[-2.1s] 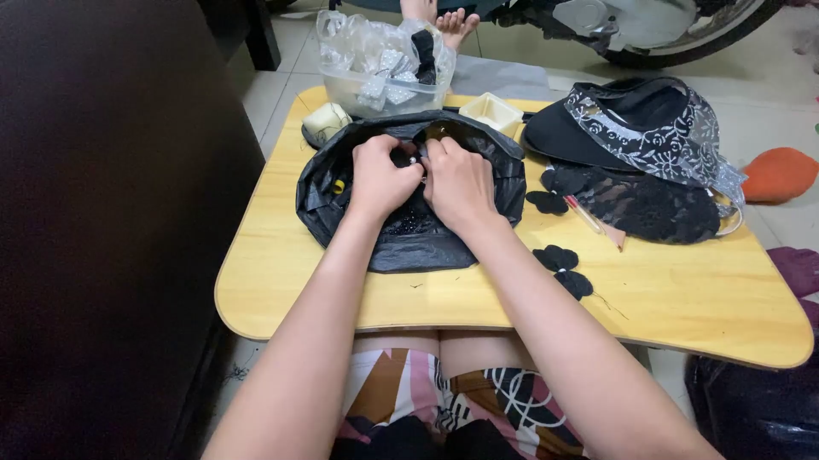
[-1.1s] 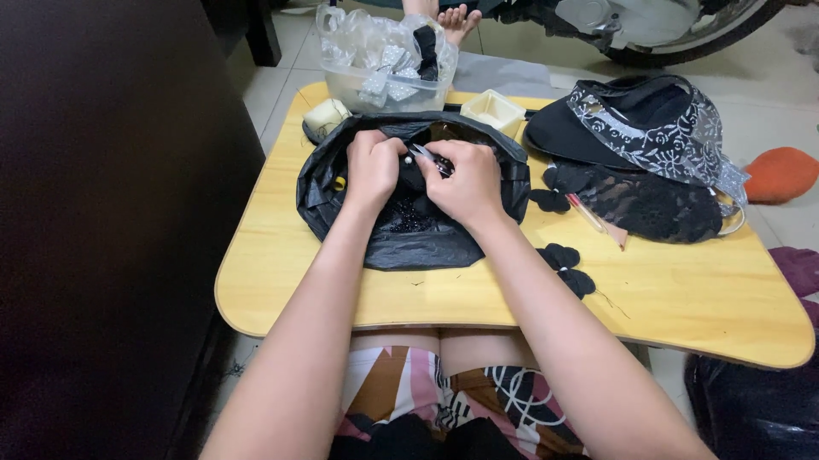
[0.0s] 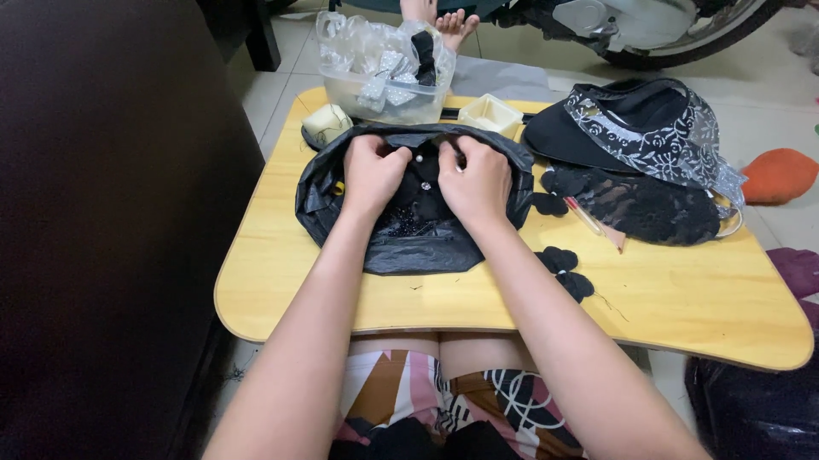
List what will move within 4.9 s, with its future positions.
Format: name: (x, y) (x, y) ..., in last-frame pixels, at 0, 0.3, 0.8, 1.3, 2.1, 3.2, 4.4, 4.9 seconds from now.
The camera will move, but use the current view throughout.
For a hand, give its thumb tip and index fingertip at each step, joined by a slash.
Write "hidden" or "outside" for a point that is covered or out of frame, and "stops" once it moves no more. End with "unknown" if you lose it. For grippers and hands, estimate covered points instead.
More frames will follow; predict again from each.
black fabric bow with rhinestone: (418, 160) (412, 153) (421, 146) (399, 144) (400, 140) (402, 158) (417, 160) (414, 159)
left hand: (400, 153)/(402, 165) (400, 151)/(406, 153) (399, 152)/(406, 150) (359, 133)/(357, 132) (385, 155)/(374, 153) (355, 139)/(391, 128) (384, 166)/(397, 172) (382, 147)/(384, 154)
right hand: (447, 146)/(447, 157) (427, 140)/(425, 148) (423, 148)/(425, 156) (445, 153)/(438, 148) (452, 154)/(445, 152) (432, 176)/(430, 177) (454, 155)/(433, 156) (434, 175)/(440, 169)

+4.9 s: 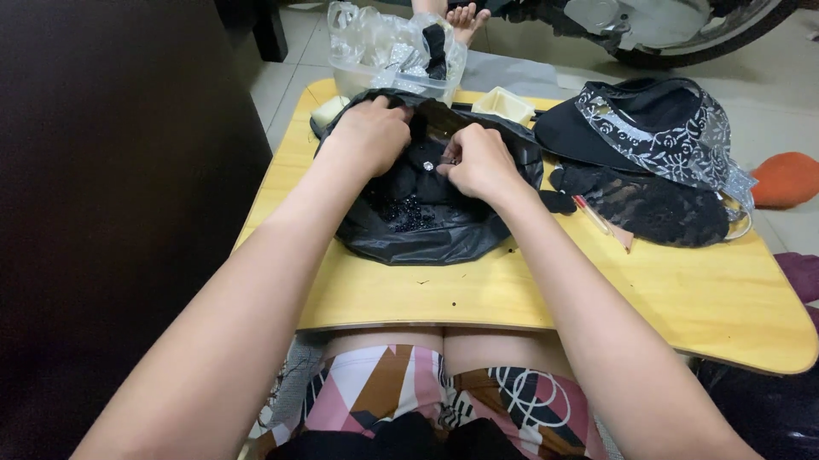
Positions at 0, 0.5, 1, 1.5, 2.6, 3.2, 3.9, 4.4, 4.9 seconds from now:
small metal thread snips: hidden (455, 119) (448, 138) (442, 155) hidden hidden hidden hidden hidden
left hand: (390, 139)/(392, 146) (394, 143)/(397, 114) (400, 146)/(385, 133) (398, 144)/(399, 144) (405, 143)/(405, 151) (411, 138)/(410, 148) (408, 140)/(403, 161) stops
right hand: (442, 168)/(448, 162) (467, 128)/(463, 136) (432, 142)/(437, 158) (427, 150)/(439, 169) (432, 147)/(440, 165) (434, 141)/(438, 161) (432, 148)/(442, 172) stops

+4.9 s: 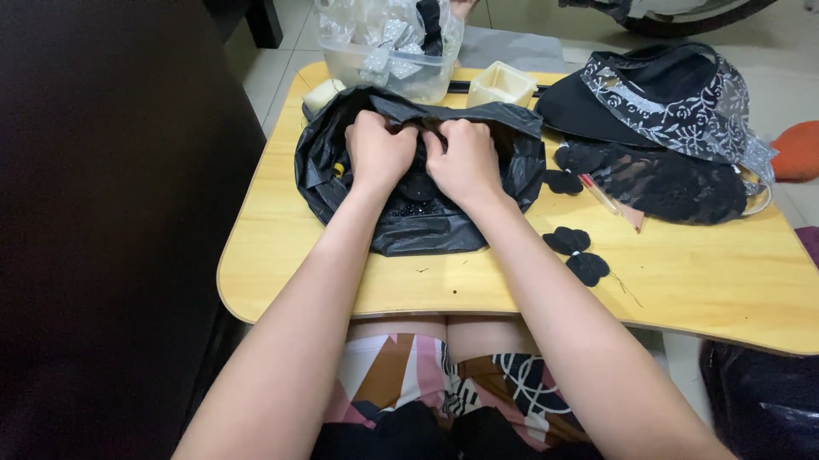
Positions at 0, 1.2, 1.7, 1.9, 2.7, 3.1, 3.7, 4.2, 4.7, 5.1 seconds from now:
small metal thread snips: hidden (443, 140) (441, 144) (442, 143) (446, 142) (451, 137) (459, 130) (464, 124) (445, 135) (448, 137)
left hand: (404, 123)/(399, 148) (403, 128)/(398, 153) (402, 129)/(398, 155) (406, 124)/(402, 150) (399, 129)/(397, 148) (411, 126)/(402, 149) (410, 123)/(392, 115) (415, 124)/(402, 120) (409, 116)/(412, 116) (415, 119)/(411, 116)
right hand: (431, 135)/(439, 154) (432, 137)/(440, 157) (427, 140)/(434, 153) (429, 141)/(437, 157) (430, 135)/(437, 158) (431, 133)/(439, 149) (447, 122)/(443, 131) (450, 118)/(440, 127) (426, 126)/(427, 132) (434, 128)/(442, 151)

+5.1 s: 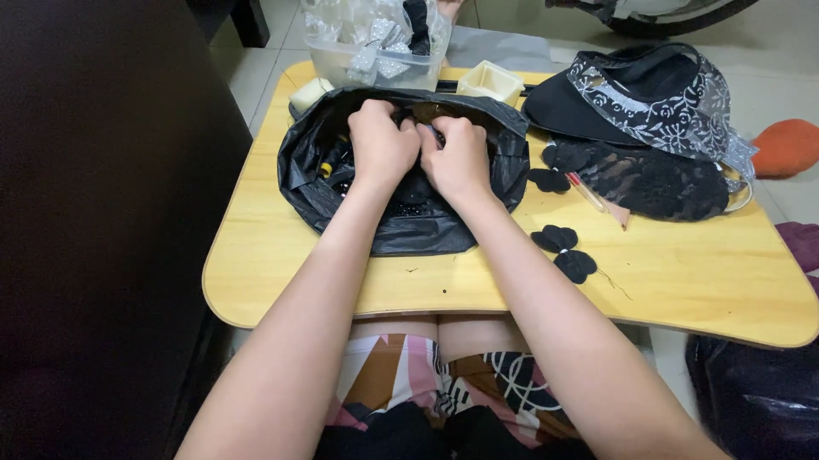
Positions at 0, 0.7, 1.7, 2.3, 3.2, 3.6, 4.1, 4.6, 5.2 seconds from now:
right hand: (422, 127)/(431, 151) (418, 129)/(424, 140) (425, 125)/(431, 142) (426, 117)/(434, 138) (421, 128)/(433, 138) stops

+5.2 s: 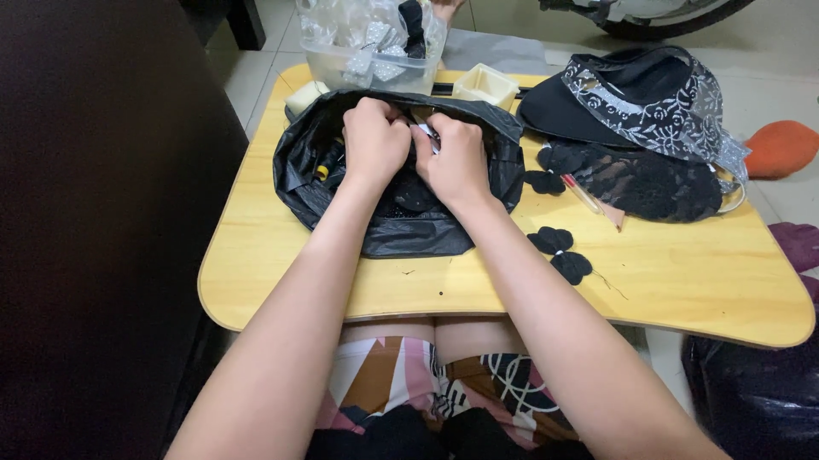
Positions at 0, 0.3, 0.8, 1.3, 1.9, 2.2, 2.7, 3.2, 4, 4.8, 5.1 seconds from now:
small metal thread snips: (429, 133) (430, 133) hidden hidden hidden hidden hidden hidden hidden (412, 140) (413, 143)
black fabric bow with rhinestone: (409, 126) (411, 124) (406, 129) (402, 135) (411, 126) (410, 125) (401, 127) (401, 125) (403, 137) (383, 139) (383, 139)
left hand: (396, 119)/(406, 127) (399, 118)/(408, 122) (409, 126)/(411, 128) (354, 117)/(359, 125) (363, 110)/(365, 127) (390, 117)/(393, 128) (376, 110)/(384, 113) (402, 108)/(386, 109) (383, 108)/(393, 127) (380, 119)/(377, 116) (383, 121)/(376, 123)
right hand: (414, 128)/(423, 136) (416, 126)/(423, 136) (419, 122)/(432, 136) (438, 116)/(431, 118) (425, 115)/(419, 117) (434, 108)/(429, 111) (418, 117)/(418, 127) (425, 117)/(420, 121) (425, 107)/(433, 118) (399, 140)/(401, 136) (400, 137)/(401, 138)

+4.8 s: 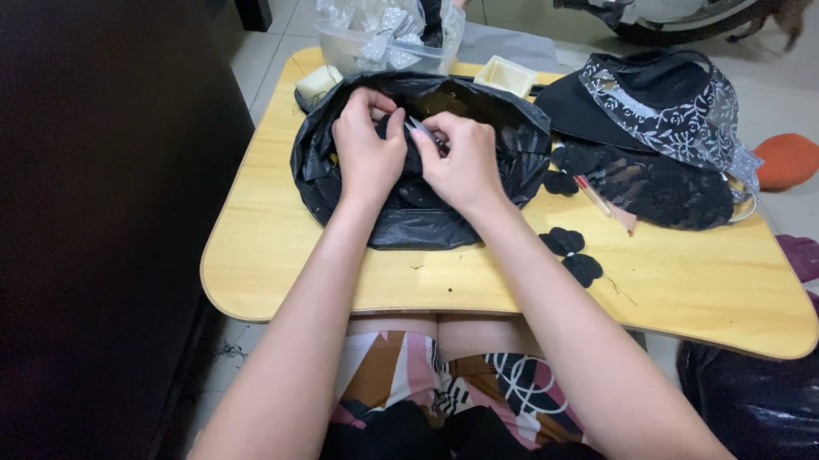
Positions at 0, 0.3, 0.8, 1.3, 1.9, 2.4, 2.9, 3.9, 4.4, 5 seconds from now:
small metal thread snips: (427, 133) (428, 136) (426, 137) (424, 132) (425, 127) (424, 125) (463, 116) (431, 126) stops
black fabric bow with rhinestone: (397, 130) (397, 130) (396, 130) (396, 128) (403, 129) (406, 129) (423, 128) (413, 140) (412, 137) (407, 131)
left hand: (396, 109)/(393, 106) (398, 112)/(391, 113) (392, 111)/(386, 113) (400, 114)/(394, 114) (407, 129)/(401, 118) (409, 129)/(402, 116) (432, 136)/(409, 101) (408, 112)/(407, 114) (412, 120)/(412, 119) (407, 119)/(410, 115)
right hand: (415, 132)/(416, 129) (415, 129)/(416, 131) (414, 130)/(414, 132) (418, 127)/(422, 133) (421, 125)/(436, 143) (420, 128)/(435, 143) (451, 104)/(453, 110) (423, 126)/(432, 125) (425, 124)/(434, 123) (419, 120)/(425, 123)

